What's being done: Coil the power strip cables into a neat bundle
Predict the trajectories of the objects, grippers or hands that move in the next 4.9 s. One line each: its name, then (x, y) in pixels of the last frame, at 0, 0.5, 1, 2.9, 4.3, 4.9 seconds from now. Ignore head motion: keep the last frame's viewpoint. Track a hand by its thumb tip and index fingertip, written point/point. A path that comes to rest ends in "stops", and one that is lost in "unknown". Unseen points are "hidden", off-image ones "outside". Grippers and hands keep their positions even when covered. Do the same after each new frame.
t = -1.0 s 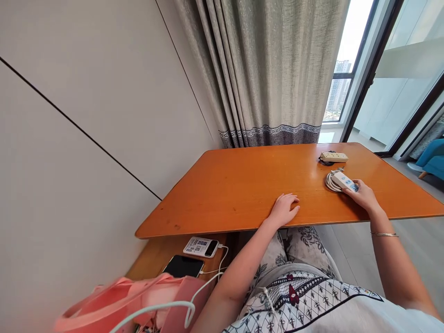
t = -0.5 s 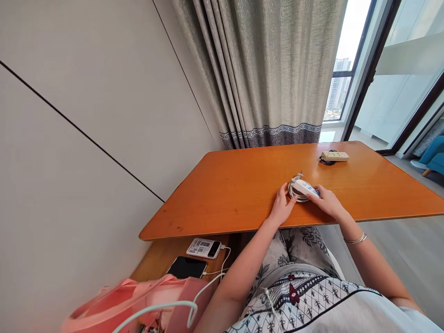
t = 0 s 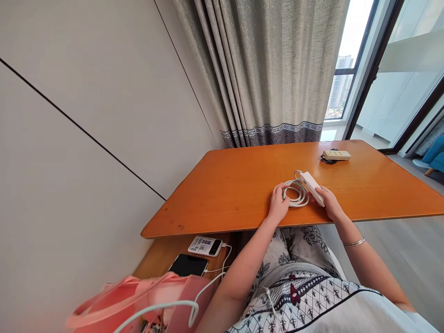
white power strip with white cable: (312, 188) (330, 181) (327, 182) (364, 168) (371, 167) (366, 167)
left hand: (286, 197)/(288, 187) (264, 187)/(263, 187) unknown
right hand: (315, 187)/(310, 190) (331, 181)/(326, 182) (326, 183)/(326, 186) unknown

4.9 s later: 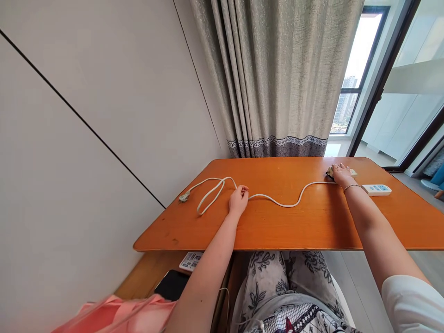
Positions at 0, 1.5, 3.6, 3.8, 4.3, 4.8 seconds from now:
cream power strip with black cable: (345, 173) (374, 158) (397, 200) (392, 202) stops
left hand: (245, 192)/(247, 190) (265, 167)/(255, 145) (244, 213)/(232, 210) (258, 225)/(248, 225) (269, 215)/(274, 198) (266, 189)/(268, 191)
right hand: (335, 172)/(332, 166) (362, 164)/(380, 140) (356, 204)/(350, 190) (321, 218)/(314, 198) (284, 214)/(281, 208) (284, 198)/(279, 194)

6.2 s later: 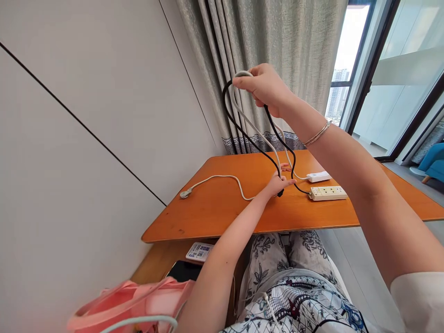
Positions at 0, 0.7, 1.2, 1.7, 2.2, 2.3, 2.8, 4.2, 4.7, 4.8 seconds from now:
white power strip with white cable: (319, 177) (310, 180) (273, 179) (269, 185) (263, 186) (263, 185) (258, 183) hidden hidden hidden
cream power strip with black cable: (328, 193) (321, 192) (279, 198) (280, 201) (271, 204) (271, 202) (267, 196) (297, 206) (301, 210) (302, 211)
left hand: (298, 183)/(290, 165) (298, 180)/(299, 184) (263, 182)/(263, 178) (268, 182)/(264, 185) (258, 166)/(256, 178) (258, 164)/(256, 177) (254, 160)/(253, 172) (261, 160)/(281, 172) (273, 178)/(285, 180) (279, 177)/(286, 180)
right hand: (232, 82)/(247, 82) (233, 91)/(209, 78) (317, 102)/(317, 94) (339, 113)/(339, 107) (344, 148)/(350, 150) (342, 152)/(343, 157) (339, 188)/(334, 187) (269, 146)/(271, 147) (287, 139)/(289, 141) (289, 138)/(291, 141)

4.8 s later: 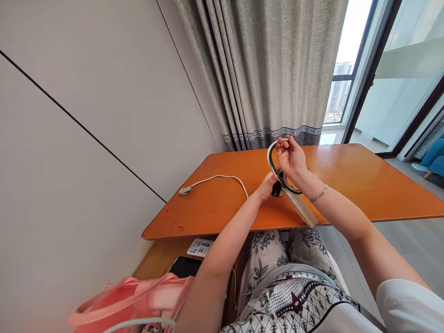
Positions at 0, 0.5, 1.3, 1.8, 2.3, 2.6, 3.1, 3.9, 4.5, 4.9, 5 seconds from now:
white power strip with white cable: hidden hidden hidden (286, 200) (285, 200) (284, 198) (284, 195) (284, 191) (282, 193) (283, 197) (283, 198)
left hand: (277, 174)/(285, 177) (289, 171)/(286, 178) (288, 173)/(284, 181) (290, 182)/(285, 189) (290, 184)/(285, 189) (290, 185)/(286, 186) (289, 187)/(286, 187) (285, 182)/(283, 175) (284, 183)/(286, 168) stops
right hand: (288, 134)/(289, 137) (297, 136)/(298, 136) (287, 165)/(281, 155) (291, 171)/(275, 165) (292, 186)/(283, 173) (293, 180)/(290, 179) (293, 177)/(295, 156) (289, 172)/(298, 150) (289, 177)/(292, 157) (296, 186)/(296, 185) (295, 186)/(295, 184)

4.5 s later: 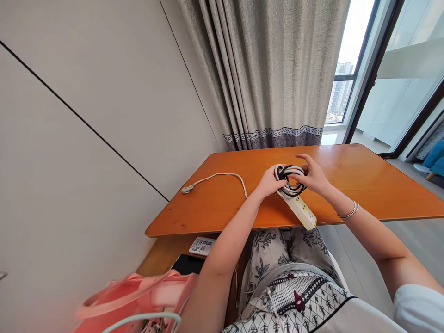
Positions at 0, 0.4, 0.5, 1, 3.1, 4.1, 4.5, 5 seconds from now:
white power strip with white cable: (284, 192) (284, 197) (284, 197) (286, 195) (286, 190) (284, 186) (290, 170) (264, 184)
cream power strip with black cable: (301, 211) (304, 214) (304, 214) (305, 214) (303, 208) (299, 209) (293, 183) (294, 203)
left hand: (286, 182)/(288, 168) (285, 186)/(289, 171) (286, 186)/(289, 171) (289, 177)/(285, 166) (293, 172)/(289, 172) (284, 165)/(281, 161) (265, 183)/(263, 175) (264, 161)/(267, 165)
right hand: (291, 177)/(294, 158) (297, 186)/(298, 185) (297, 186)/(296, 184) (294, 176)/(289, 168) (289, 178)/(292, 170) (288, 163)/(288, 169) (321, 135)/(317, 137) (308, 139)/(298, 145)

